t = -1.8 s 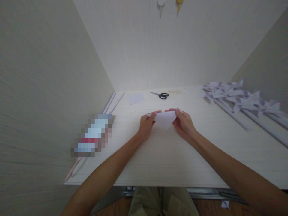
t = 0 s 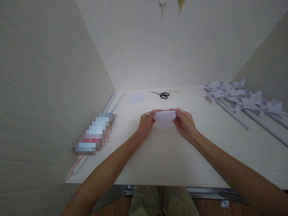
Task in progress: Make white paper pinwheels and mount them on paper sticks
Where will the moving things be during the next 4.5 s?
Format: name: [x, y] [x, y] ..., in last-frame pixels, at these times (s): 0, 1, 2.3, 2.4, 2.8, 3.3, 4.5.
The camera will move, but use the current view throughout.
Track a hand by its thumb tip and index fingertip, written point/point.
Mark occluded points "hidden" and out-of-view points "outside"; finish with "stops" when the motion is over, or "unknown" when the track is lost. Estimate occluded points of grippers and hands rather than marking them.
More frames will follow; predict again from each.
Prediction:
white paper square: [165, 118] [165, 118] [166, 121] [166, 121] [171, 125] [169, 132] [170, 125]
left hand: [155, 109]/[161, 111] [155, 110]/[161, 113] [158, 114]/[157, 117] [159, 115]/[155, 119] [159, 115]/[160, 119] [170, 122]/[163, 130] [166, 121]/[160, 129]
right hand: [176, 108]/[171, 111] [177, 108]/[173, 113] [176, 109]/[174, 115] [177, 108]/[175, 114] [178, 110]/[176, 116] [170, 116]/[173, 126] [187, 105]/[190, 109]

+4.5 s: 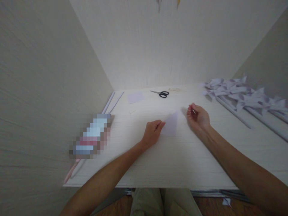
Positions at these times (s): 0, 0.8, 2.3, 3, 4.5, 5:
white paper square: [170, 125] [173, 130] [166, 121] [160, 116] [154, 110] [154, 109]
black-handled scissors: [161, 94] [161, 94] [160, 94] [164, 94] [177, 127] [176, 127]
left hand: [165, 121]/[160, 129] [171, 125]/[167, 133] [168, 123]/[169, 125] [163, 119]/[164, 121] [156, 112]/[158, 113] [157, 113]/[158, 113]
right hand: [187, 105]/[190, 108] [172, 114]/[178, 122] [167, 95]/[165, 96] [164, 95]/[166, 96] [176, 130]/[186, 136] [176, 130]/[187, 136]

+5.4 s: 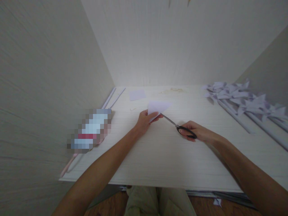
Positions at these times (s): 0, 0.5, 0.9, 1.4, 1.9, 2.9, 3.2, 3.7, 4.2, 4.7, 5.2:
white paper square: [156, 108] [156, 108] [155, 108] [154, 106] [155, 109] [156, 108] [156, 108] [170, 119] [171, 121] [170, 120] [170, 119]
black-handled scissors: [179, 128] [178, 127] [178, 127] [182, 128] [178, 101] [168, 95] stops
left hand: [159, 112]/[160, 113] [159, 112]/[159, 112] [159, 112]/[159, 112] [159, 111]/[160, 110] [159, 113]/[160, 113] [158, 112]/[160, 113] [159, 112]/[161, 112] [169, 123]/[169, 123] [172, 126]/[174, 122] [167, 118]/[170, 118] [162, 114]/[170, 118]
right hand: [178, 130]/[189, 138] [177, 130]/[188, 137] [176, 131]/[187, 137] [181, 132]/[190, 140] [178, 104]/[182, 106] [171, 95]/[172, 94] [176, 103]/[179, 105] [182, 115]/[179, 118] [181, 115]/[179, 121] [179, 118]/[176, 118] [177, 123]/[176, 117]

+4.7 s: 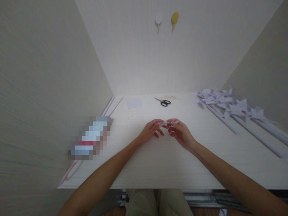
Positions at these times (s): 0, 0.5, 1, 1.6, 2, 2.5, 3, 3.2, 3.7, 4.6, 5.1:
white paper square: [164, 124] [164, 123] [165, 128] [165, 128] [164, 128] [164, 129] [157, 123] [157, 124] [156, 122] [157, 120] [168, 109]
black-handled scissors: [163, 102] [163, 102] [163, 102] [163, 102] [163, 102] [163, 102] [163, 102] [163, 102] [163, 103] [180, 118] [191, 116]
left hand: [160, 123]/[164, 123] [156, 119]/[164, 123] [161, 125]/[160, 123] [162, 128]/[162, 123] [163, 130]/[161, 125] [164, 130]/[161, 125] [157, 124]/[154, 120] [158, 124]/[155, 120] [155, 121]/[154, 119] [157, 121]/[154, 117] [158, 114]/[159, 114]
right hand: [171, 122]/[169, 122] [170, 127]/[169, 122] [171, 123]/[169, 124] [170, 122]/[169, 124] [169, 124]/[168, 127] [169, 125]/[168, 129] [169, 108]/[168, 111] [168, 102]/[168, 103] [165, 105]/[166, 105] [167, 126]/[171, 126] [175, 119]/[180, 119]

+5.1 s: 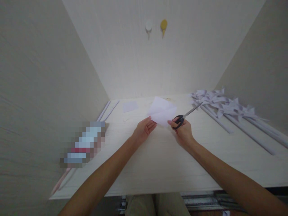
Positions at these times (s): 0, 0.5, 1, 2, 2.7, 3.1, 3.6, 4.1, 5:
white paper square: [162, 112] [162, 115] [162, 117] [162, 118] [161, 118] [152, 105] [144, 99] [149, 101] [151, 102]
black-handled scissors: [184, 117] [188, 116] [189, 114] [186, 114] [186, 113] [176, 115] [162, 129] stops
left hand: [152, 116]/[153, 116] [159, 118]/[160, 119] [156, 117]/[156, 119] [150, 115]/[152, 116] [157, 118]/[157, 117] [149, 105]/[149, 104] [141, 99]/[141, 98] [145, 101]/[146, 101] [147, 102]/[147, 103]
right hand: [169, 121]/[174, 121] [173, 117]/[177, 119] [174, 116]/[180, 119] [175, 118]/[182, 118] [173, 118]/[180, 120] [172, 115]/[170, 123] [159, 130]/[162, 141] stops

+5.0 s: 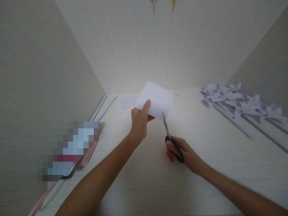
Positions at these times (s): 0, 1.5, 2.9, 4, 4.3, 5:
white paper square: [155, 100] [155, 99] [160, 103] [161, 104] [159, 104] [159, 116]
black-handled scissors: [170, 139] [170, 138] [170, 137] [171, 135] [169, 135] [191, 124]
left hand: [151, 100]/[151, 101] [152, 100]/[152, 102] [156, 103]/[157, 108] [158, 105]/[159, 108] [156, 104]/[156, 107] [157, 112]/[155, 115]
right hand: [166, 141]/[171, 152] [164, 141]/[171, 151] [165, 139]/[171, 149] [165, 139]/[172, 148] [163, 140]/[170, 148] [175, 129]/[180, 132]

